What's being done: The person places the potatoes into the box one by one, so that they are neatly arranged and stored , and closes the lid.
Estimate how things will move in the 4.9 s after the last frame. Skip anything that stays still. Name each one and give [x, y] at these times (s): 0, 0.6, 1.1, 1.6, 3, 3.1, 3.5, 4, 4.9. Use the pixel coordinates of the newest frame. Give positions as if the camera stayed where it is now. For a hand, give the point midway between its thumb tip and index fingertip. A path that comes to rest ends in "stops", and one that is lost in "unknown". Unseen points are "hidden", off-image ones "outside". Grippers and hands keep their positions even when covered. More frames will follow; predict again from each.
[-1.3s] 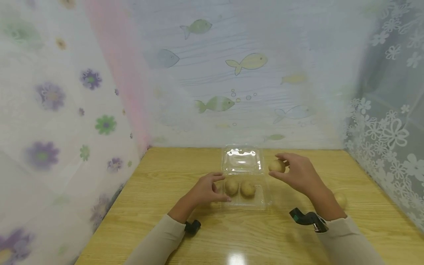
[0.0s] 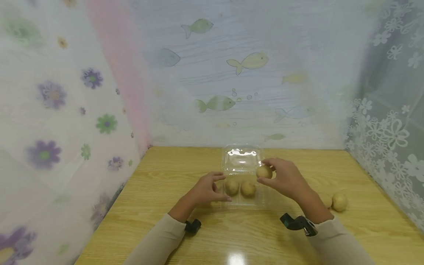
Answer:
small yellow potato: [264, 172] [260, 174] [256, 177] [253, 178] [246, 183] [245, 183] [244, 185] [242, 187] [239, 190]
right hand: [257, 172] [253, 174] [249, 177] [248, 179] [241, 184] [241, 184] [239, 186] [237, 188] [235, 191]

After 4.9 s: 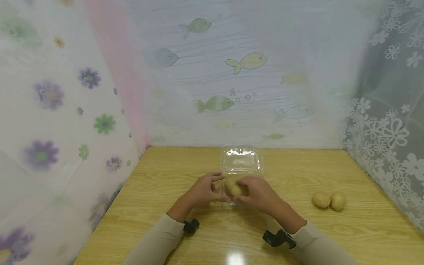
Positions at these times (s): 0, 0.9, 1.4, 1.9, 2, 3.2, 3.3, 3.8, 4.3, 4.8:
small yellow potato: [237, 190] [234, 192] [234, 192] [233, 194] [233, 194] [233, 196] stops

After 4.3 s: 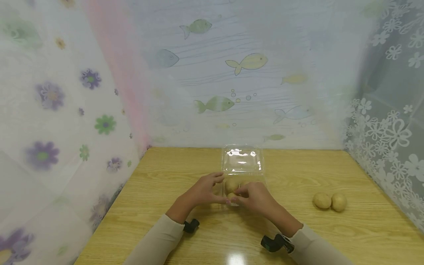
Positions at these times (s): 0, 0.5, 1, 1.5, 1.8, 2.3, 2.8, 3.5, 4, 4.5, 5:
right hand: [230, 197] [231, 197] [231, 197] [230, 197] [230, 197] [230, 197] [230, 196] [235, 191] [244, 188] [255, 187] [270, 188]

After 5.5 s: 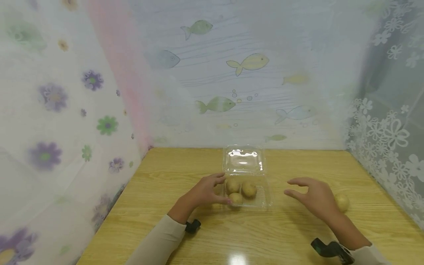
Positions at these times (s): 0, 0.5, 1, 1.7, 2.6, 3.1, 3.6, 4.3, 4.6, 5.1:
right hand: [284, 186] [296, 184] [303, 187] [309, 192] [312, 198] stops

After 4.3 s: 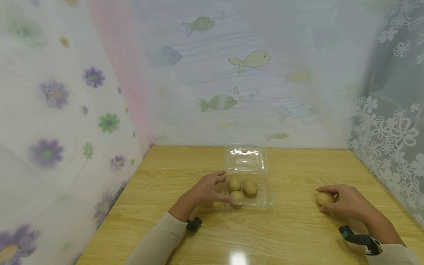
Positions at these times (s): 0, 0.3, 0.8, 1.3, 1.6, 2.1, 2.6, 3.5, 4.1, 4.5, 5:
small yellow potato: [325, 199] [324, 199] [324, 198] [324, 196] [324, 194] [324, 190] [318, 184] [313, 179] [308, 177] stops
right hand: [315, 200] [314, 200] [314, 199] [313, 197] [313, 194] [314, 191] [308, 184] [303, 180] [298, 177] stops

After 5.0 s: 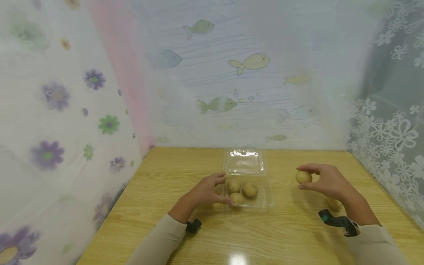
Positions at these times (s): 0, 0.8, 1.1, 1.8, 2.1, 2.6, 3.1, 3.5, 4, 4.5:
small yellow potato: [304, 177] [298, 178] [295, 178] [288, 179] [285, 179] [282, 181] [278, 182] [274, 183] [271, 184] [269, 186]
right hand: [295, 177] [291, 179] [289, 180] [281, 180] [279, 181] [276, 182] [271, 183] [268, 184] [265, 185] [263, 187]

